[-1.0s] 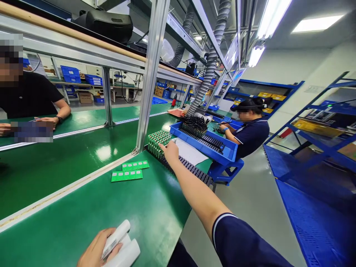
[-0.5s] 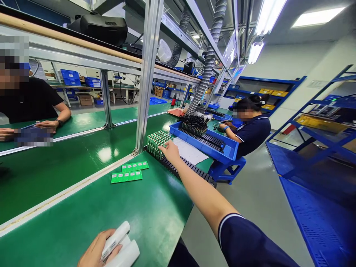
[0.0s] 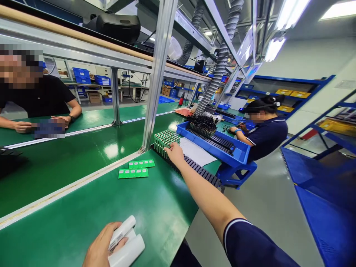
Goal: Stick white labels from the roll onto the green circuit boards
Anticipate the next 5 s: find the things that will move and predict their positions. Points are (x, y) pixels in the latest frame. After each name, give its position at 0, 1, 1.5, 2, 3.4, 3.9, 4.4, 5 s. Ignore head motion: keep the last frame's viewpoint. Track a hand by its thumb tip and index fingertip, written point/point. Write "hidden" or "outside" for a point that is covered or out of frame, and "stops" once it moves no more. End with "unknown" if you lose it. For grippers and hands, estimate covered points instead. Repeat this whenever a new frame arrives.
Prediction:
roll of white labels: hidden (135, 248) hidden hidden (114, 245) (114, 251) stops
green circuit board panel: hidden outside outside (64, 227) (123, 204) stops
right hand: (165, 148)/(169, 148) (63, 259)/(69, 236) outside (56, 198)/(76, 198) (122, 220)/(113, 213) (114, 225)/(107, 226) (113, 224)/(107, 231) (112, 225)/(109, 232)

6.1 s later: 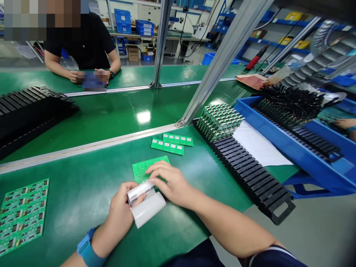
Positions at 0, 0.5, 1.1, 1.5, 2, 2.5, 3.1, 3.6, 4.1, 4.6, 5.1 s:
roll of white labels: (146, 203) (152, 209) (153, 208) (153, 208) (153, 208) (154, 208) (144, 212) stops
left hand: (144, 193)/(138, 188) (147, 201)/(152, 196) (146, 202)/(151, 196) (145, 201)/(151, 197) (142, 202)/(151, 197) (145, 201)/(150, 195) (141, 195)/(134, 179) (142, 198)/(135, 178) (141, 198)/(136, 178) stops
right hand: (152, 177)/(150, 181) (138, 166)/(139, 168) (138, 168)/(139, 170) (139, 168)/(139, 169) (138, 169)/(138, 169) (134, 169)/(137, 165) (138, 194)/(134, 195) (134, 195)/(133, 201) (134, 196)/(133, 201) (135, 195)/(134, 198) (135, 196)/(135, 201)

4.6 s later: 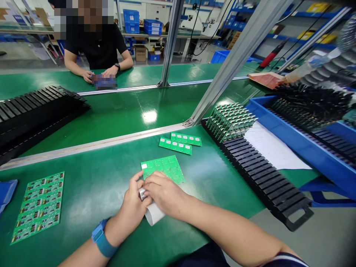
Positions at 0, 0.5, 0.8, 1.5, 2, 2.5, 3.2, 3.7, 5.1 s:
roll of white labels: (151, 208) (151, 207) (157, 197) (159, 200) (159, 200) (158, 200) (152, 195) (153, 199) (157, 204)
left hand: (150, 194)/(143, 173) (150, 194)/(142, 173) (151, 194)/(151, 183) (152, 193)/(155, 187) (152, 193)/(156, 187) (152, 192)/(155, 187) (151, 187)/(145, 176) (148, 186)/(148, 181) (157, 192)/(157, 185)
right hand: (144, 191)/(143, 194) (144, 192)/(144, 197) (155, 168)/(156, 172) (153, 164)/(154, 166) (153, 164)/(154, 166) (151, 165)/(151, 161) (157, 180)/(155, 177) (155, 179)/(152, 183) (160, 162)/(161, 164)

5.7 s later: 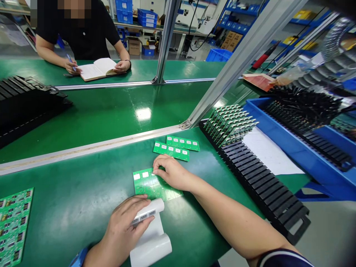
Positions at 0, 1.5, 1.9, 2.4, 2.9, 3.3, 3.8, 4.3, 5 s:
roll of white labels: (150, 231) (145, 231) (150, 233) (153, 228) (154, 229) (154, 230) (151, 235) (145, 243) (144, 241)
left hand: (150, 213)/(151, 204) (143, 206)/(139, 201) (148, 215)/(146, 207) (153, 214)/(152, 207) (153, 214)/(151, 207) (153, 214)/(151, 207) (151, 214)/(148, 206) (141, 213)/(134, 205) (141, 209)/(135, 206)
right hand: (154, 171)/(155, 174) (147, 206)/(141, 211) (168, 167)/(170, 171) (163, 171)/(165, 174) (162, 171)/(165, 174) (162, 172)/(164, 174) (159, 170)/(162, 168) (140, 217)/(135, 216) (145, 215)/(143, 219)

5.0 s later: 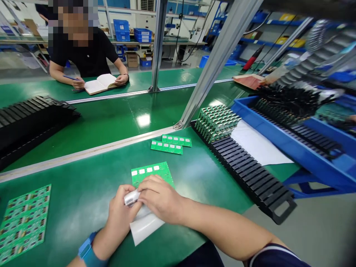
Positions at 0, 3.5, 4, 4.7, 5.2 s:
roll of white labels: (143, 217) hidden (142, 202) (144, 205) (151, 185)
green circuit board panel: (152, 177) (241, 133) (243, 133) (242, 134) hidden
right hand: (142, 195)/(141, 200) (225, 130)/(223, 129) (223, 129)/(223, 130) (151, 193)/(143, 177) (158, 186)/(148, 179)

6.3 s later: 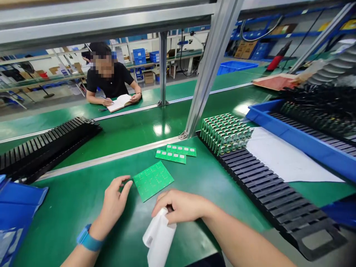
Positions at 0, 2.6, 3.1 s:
roll of white labels: (160, 237) (133, 214) (136, 224)
left hand: (133, 183)/(133, 180) (133, 215)/(133, 210) (137, 211)/(137, 207)
right hand: (165, 222)/(151, 219) (165, 175)/(166, 166) (156, 197)/(152, 182)

